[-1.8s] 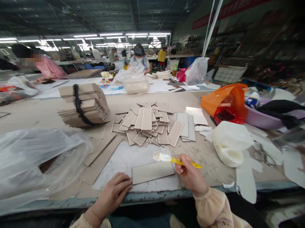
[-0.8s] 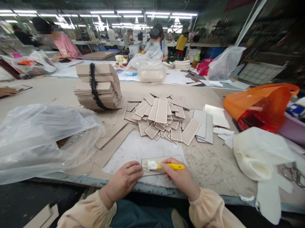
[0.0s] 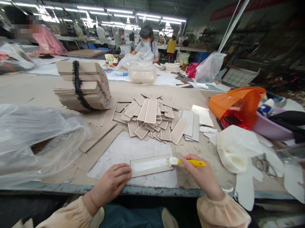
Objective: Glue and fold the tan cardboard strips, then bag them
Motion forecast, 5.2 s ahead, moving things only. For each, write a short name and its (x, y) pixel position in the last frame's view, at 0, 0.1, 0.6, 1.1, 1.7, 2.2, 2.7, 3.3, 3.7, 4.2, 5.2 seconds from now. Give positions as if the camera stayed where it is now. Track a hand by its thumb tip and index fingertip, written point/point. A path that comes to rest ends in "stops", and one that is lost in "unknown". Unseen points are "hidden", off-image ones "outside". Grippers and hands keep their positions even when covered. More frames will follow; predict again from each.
yellow-handled glue brush: (184, 162) (184, 162) (152, 165) (180, 161) (152, 170) (181, 164) (188, 160) (183, 164) (191, 156) (189, 155) (188, 157)
tan cardboard strip: (101, 148) (101, 148) (101, 148) (101, 148) (101, 148) (101, 148) (101, 148) (101, 148) (101, 148) (99, 152) (160, 160)
left hand: (127, 177)/(133, 177) (127, 178)/(133, 177) (127, 178)/(133, 177) (127, 178)/(133, 178) (128, 179)/(133, 178) (127, 178)/(133, 177) (128, 177)/(133, 177) (127, 180)/(132, 180) (112, 164)/(114, 159) (96, 160)/(93, 155) (124, 170)/(129, 167)
right hand: (181, 158)/(182, 164) (180, 158)/(181, 163) (150, 163)/(151, 167) (178, 156)/(179, 162) (151, 167)/(151, 170) (178, 161)/(178, 165) (185, 157)/(185, 161) (180, 160)/(180, 164) (191, 155)/(189, 156) (188, 159)/(183, 154) (181, 161)/(186, 163)

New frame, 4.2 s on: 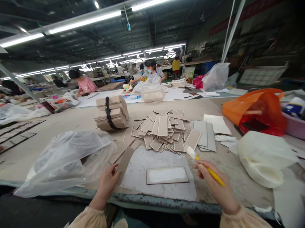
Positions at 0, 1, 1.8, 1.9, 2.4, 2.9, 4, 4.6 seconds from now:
yellow-handled glue brush: (202, 163) (202, 166) (191, 167) (191, 168) (190, 168) (189, 167) (189, 168) (187, 170)
tan cardboard strip: (124, 163) (174, 168) (167, 172) stops
left hand: (122, 169)/(119, 166) (144, 179)/(149, 177) (145, 182)/(150, 180) stops
right hand: (200, 166)/(197, 163) (195, 169)/(201, 172) (185, 171)/(189, 174) (185, 171)/(189, 174) (184, 171)/(188, 174) (185, 171)/(187, 175) (185, 172)/(186, 176) (184, 176)/(183, 179)

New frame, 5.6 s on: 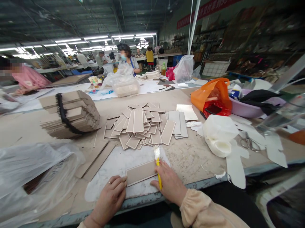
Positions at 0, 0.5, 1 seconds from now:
left hand: (123, 187)/(127, 186) (138, 189)/(139, 173) (134, 180)/(139, 173)

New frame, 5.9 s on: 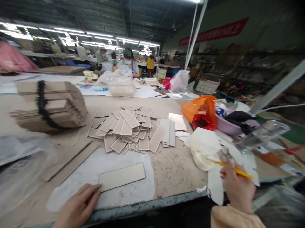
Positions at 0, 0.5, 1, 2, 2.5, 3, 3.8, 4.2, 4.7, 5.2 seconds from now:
yellow-handled glue brush: (228, 167) (163, 173) (120, 181) (125, 180) (146, 174) (141, 177) (131, 182) (150, 175) (147, 176) (151, 174)
grey dark-edged panel: (122, 177) (118, 182) stops
left hand: (98, 194)/(101, 187) (93, 198)/(100, 193) (91, 201)/(100, 200) (93, 202)/(99, 199) (93, 202)/(100, 198) (93, 202)/(100, 200) (93, 202)/(100, 200) (94, 201)/(100, 198) (94, 201)/(100, 198) (94, 202)/(99, 202)
right hand: (229, 162)/(225, 171) (165, 169)/(163, 170) (120, 178)/(120, 181) (124, 178)/(125, 185) (144, 172)/(145, 179) (139, 174)/(140, 180) (128, 180)/(130, 187) (148, 172)/(149, 179) (146, 174)/(147, 181) (150, 171)/(152, 177)

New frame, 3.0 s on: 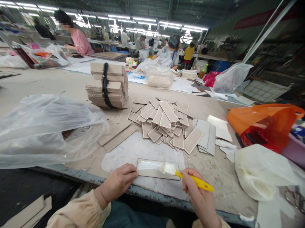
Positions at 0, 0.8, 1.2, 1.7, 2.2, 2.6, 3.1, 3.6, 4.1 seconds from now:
yellow-handled glue brush: (185, 177) (171, 175) (192, 177) (189, 177) (194, 177) (199, 179) (204, 178) (203, 177) (203, 170)
tan cardboard strip: (114, 134) (114, 134) (114, 134) (114, 134) (114, 134) (114, 134) (114, 134) (118, 131) (123, 138)
left hand: (134, 177)/(139, 178) (135, 177)/(139, 177) (135, 176)/(140, 176) (135, 177)/(140, 176) (135, 177)/(139, 179) (135, 178)/(137, 181) (118, 146)/(117, 145) (115, 146)/(114, 145) (115, 147)/(112, 143)
right hand: (184, 173)/(181, 178) (170, 173)/(169, 179) (191, 174)/(189, 181) (189, 175)/(187, 181) (195, 174)/(193, 180) (199, 175)/(197, 179) (203, 175)/(199, 178) (203, 175)/(199, 177) (201, 174)/(197, 170)

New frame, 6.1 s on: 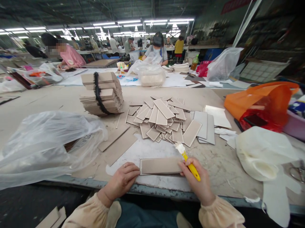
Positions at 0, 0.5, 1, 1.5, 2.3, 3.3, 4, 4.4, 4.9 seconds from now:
yellow-handled glue brush: (187, 160) (185, 160) (185, 160) (185, 160) (184, 159) (185, 157) (184, 158) (182, 162) (162, 166)
tan cardboard strip: (163, 165) (160, 165) (160, 165) (160, 165) (160, 166) (160, 166) (159, 166) (159, 167) (156, 166)
right hand: (181, 165)/(186, 167) (179, 164)/(184, 166) (179, 164)/(183, 166) (179, 164)/(183, 166) (178, 164)/(182, 167) (181, 165)/(180, 164) (181, 167)/(179, 165) (179, 168)/(178, 171) (155, 184)/(158, 174)

